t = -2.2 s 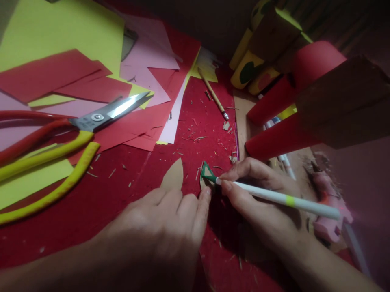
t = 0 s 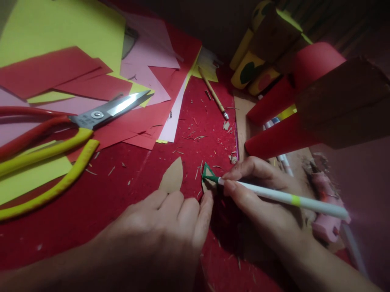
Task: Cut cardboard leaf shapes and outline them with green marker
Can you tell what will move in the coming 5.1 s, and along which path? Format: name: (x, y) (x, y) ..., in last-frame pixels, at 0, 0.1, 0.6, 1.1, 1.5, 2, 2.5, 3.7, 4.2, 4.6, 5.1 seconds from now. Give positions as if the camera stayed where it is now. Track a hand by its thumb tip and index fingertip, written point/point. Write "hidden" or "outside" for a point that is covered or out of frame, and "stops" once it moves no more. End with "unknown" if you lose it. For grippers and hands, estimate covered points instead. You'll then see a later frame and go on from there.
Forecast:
white marker with green tip: (276, 195) (276, 196) (276, 196) (270, 197) (281, 190) (275, 196) (268, 197) (275, 194) (269, 196) (269, 194) (271, 199)
left hand: (193, 210)/(205, 194) (191, 210)/(204, 194) (199, 218)/(209, 197) (199, 216)/(204, 197) (198, 219)/(209, 193) (188, 217)/(203, 195) (194, 222)/(200, 199) (196, 224)/(204, 196) (194, 221)/(204, 196) (196, 221)/(203, 196) (194, 217)/(203, 197)
right hand: (220, 182)/(226, 189) (220, 182)/(226, 189) (220, 183)/(226, 189) (216, 185)/(221, 191) (222, 179)/(231, 188) (215, 184)/(222, 190) (212, 188)/(217, 192) (220, 183)/(227, 189) (217, 185)/(220, 190) (216, 184)/(220, 187) (217, 190)/(221, 198)

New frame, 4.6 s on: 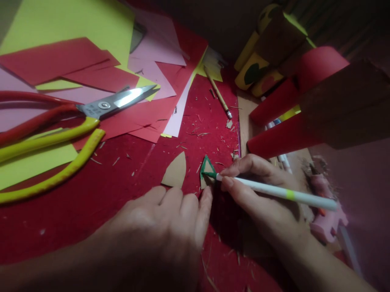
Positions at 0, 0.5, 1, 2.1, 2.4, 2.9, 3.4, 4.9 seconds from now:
white marker with green tip: (271, 190) (273, 195) (273, 194) (274, 194) (274, 195) (274, 194) (279, 189) (272, 197)
left hand: (196, 216)/(204, 192) (194, 212)/(204, 193) (193, 211)/(204, 193) (193, 210)/(204, 192) (193, 213)/(203, 194) (194, 210)/(203, 193) (189, 211)/(208, 190) (181, 212)/(201, 193)
right hand: (218, 180)/(222, 183) (219, 185)/(223, 193) (217, 186)/(224, 193) (219, 186)/(225, 194) (221, 188)/(226, 195) (220, 186)/(227, 193) (223, 175)/(232, 180) (215, 182)/(221, 187)

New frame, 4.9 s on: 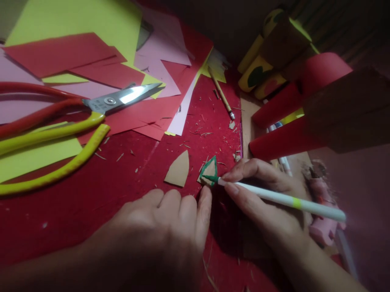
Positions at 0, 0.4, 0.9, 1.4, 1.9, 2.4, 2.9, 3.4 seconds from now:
white marker with green tip: (275, 197) (270, 194) stops
left hand: (182, 211)/(202, 192) (190, 213)/(203, 192) (180, 211)/(200, 196) (188, 209)/(201, 193) (188, 210)/(199, 196) (185, 214)/(197, 199) unknown

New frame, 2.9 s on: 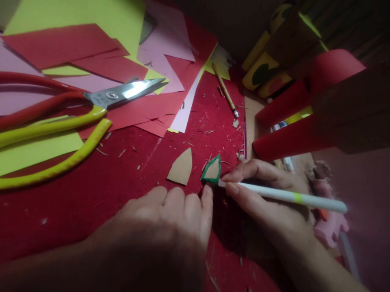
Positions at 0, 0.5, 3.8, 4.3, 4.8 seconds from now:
white marker with green tip: (277, 195) (275, 194) (282, 188) (281, 189) (293, 192)
right hand: (219, 182)/(224, 190) (217, 182)/(226, 189) (229, 173)/(235, 178) (227, 173)/(232, 179) (235, 171)/(242, 178)

